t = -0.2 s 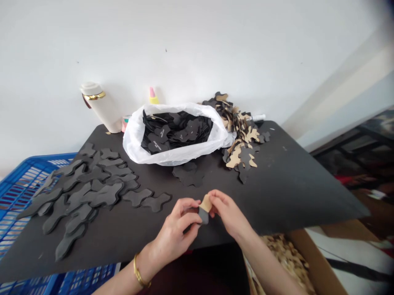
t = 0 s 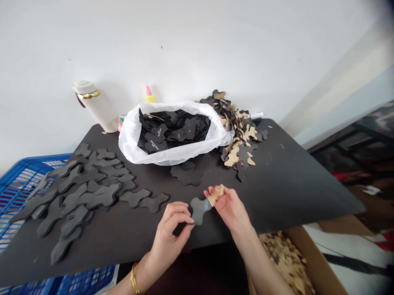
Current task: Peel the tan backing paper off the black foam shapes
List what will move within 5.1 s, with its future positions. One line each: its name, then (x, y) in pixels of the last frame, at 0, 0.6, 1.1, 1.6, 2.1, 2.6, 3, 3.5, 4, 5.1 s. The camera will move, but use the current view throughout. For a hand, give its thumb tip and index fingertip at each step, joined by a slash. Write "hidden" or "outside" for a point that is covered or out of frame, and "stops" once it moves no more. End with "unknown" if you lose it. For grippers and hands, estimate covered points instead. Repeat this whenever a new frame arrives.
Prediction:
black foam shape: (199, 210) (194, 198) (196, 179) (195, 179) (193, 207) (192, 210) (177, 209) (153, 206) (158, 206) (158, 206)
black foam shape: (241, 172) (241, 172) (241, 172) (241, 172) (241, 172) (241, 172) (241, 172) (240, 173) (204, 206) (197, 216)
tan backing paper: (215, 195) (214, 206) hidden hidden hidden hidden hidden hidden hidden hidden
left hand: (188, 220)/(192, 224) (182, 199)/(182, 201) (186, 183)/(185, 186) (184, 182)/(184, 186) (178, 204)/(177, 209) (186, 216)/(184, 205) (191, 231)/(202, 212) (187, 208)/(193, 192) (199, 203)/(199, 202) (197, 219)/(198, 207)
right hand: (222, 186)/(224, 190) (208, 196)/(210, 200) (203, 170)/(207, 174) (202, 171)/(204, 174) (204, 199)/(207, 203) (203, 204)/(212, 207) (242, 176)/(244, 178) (245, 175)/(247, 180) (220, 206)/(217, 203) (202, 219)/(204, 225)

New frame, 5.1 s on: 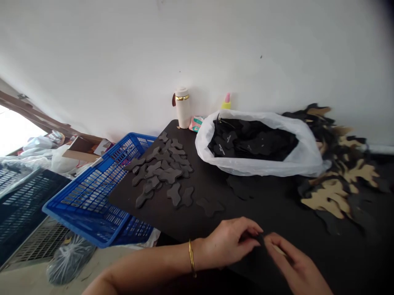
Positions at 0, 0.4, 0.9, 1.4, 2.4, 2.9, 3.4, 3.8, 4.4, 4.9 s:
black foam shape: (262, 243) (263, 242) (269, 244) (268, 245) (271, 253) (270, 252) (271, 249) (269, 230) (257, 207) (250, 191)
tan backing paper: (278, 250) (275, 245) (274, 248) (275, 250) (278, 254) (275, 252) (273, 240) (309, 259) (280, 219) hidden
left hand: (260, 245)/(264, 233) (252, 241)/(261, 236) (254, 240)/(259, 234) (253, 241)/(259, 232) (254, 248)/(263, 242) (255, 248)/(266, 245) (251, 245)/(255, 251) (240, 225)/(237, 229) (240, 208)/(233, 209) (236, 185)/(235, 186)
right hand: (266, 249)/(266, 257) (261, 243)/(266, 252) (264, 243)/(264, 251) (263, 244)/(263, 252) (264, 250)/(265, 259) (263, 248)/(262, 255) (281, 235)/(274, 236) (325, 239)/(324, 246) (267, 211)/(266, 210) (262, 195)/(263, 202)

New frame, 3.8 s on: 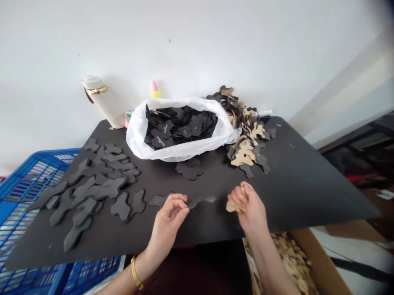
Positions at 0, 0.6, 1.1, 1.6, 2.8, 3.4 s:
black foam shape: (201, 201) (192, 185) (190, 173) (192, 171) (197, 207) hidden
tan backing paper: (235, 206) (216, 185) hidden hidden hidden hidden
left hand: (186, 207)/(184, 212) (181, 192)/(179, 195) (180, 171)/(180, 173) (181, 169)/(182, 170) (184, 208)/(183, 206) (208, 233)/(210, 203)
right hand: (240, 186)/(241, 191) (205, 183)/(206, 182) (202, 171)/(205, 176) (203, 169)/(203, 172) (210, 203)/(213, 207) (212, 202)/(218, 203)

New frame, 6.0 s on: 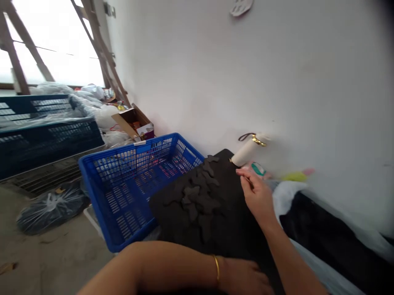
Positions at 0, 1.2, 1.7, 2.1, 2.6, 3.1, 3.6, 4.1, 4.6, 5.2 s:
black foam shape: hidden outside outside outside outside outside outside outside outside (307, 294)
right hand: (244, 177)/(238, 172) outside outside outside outside outside outside outside outside outside

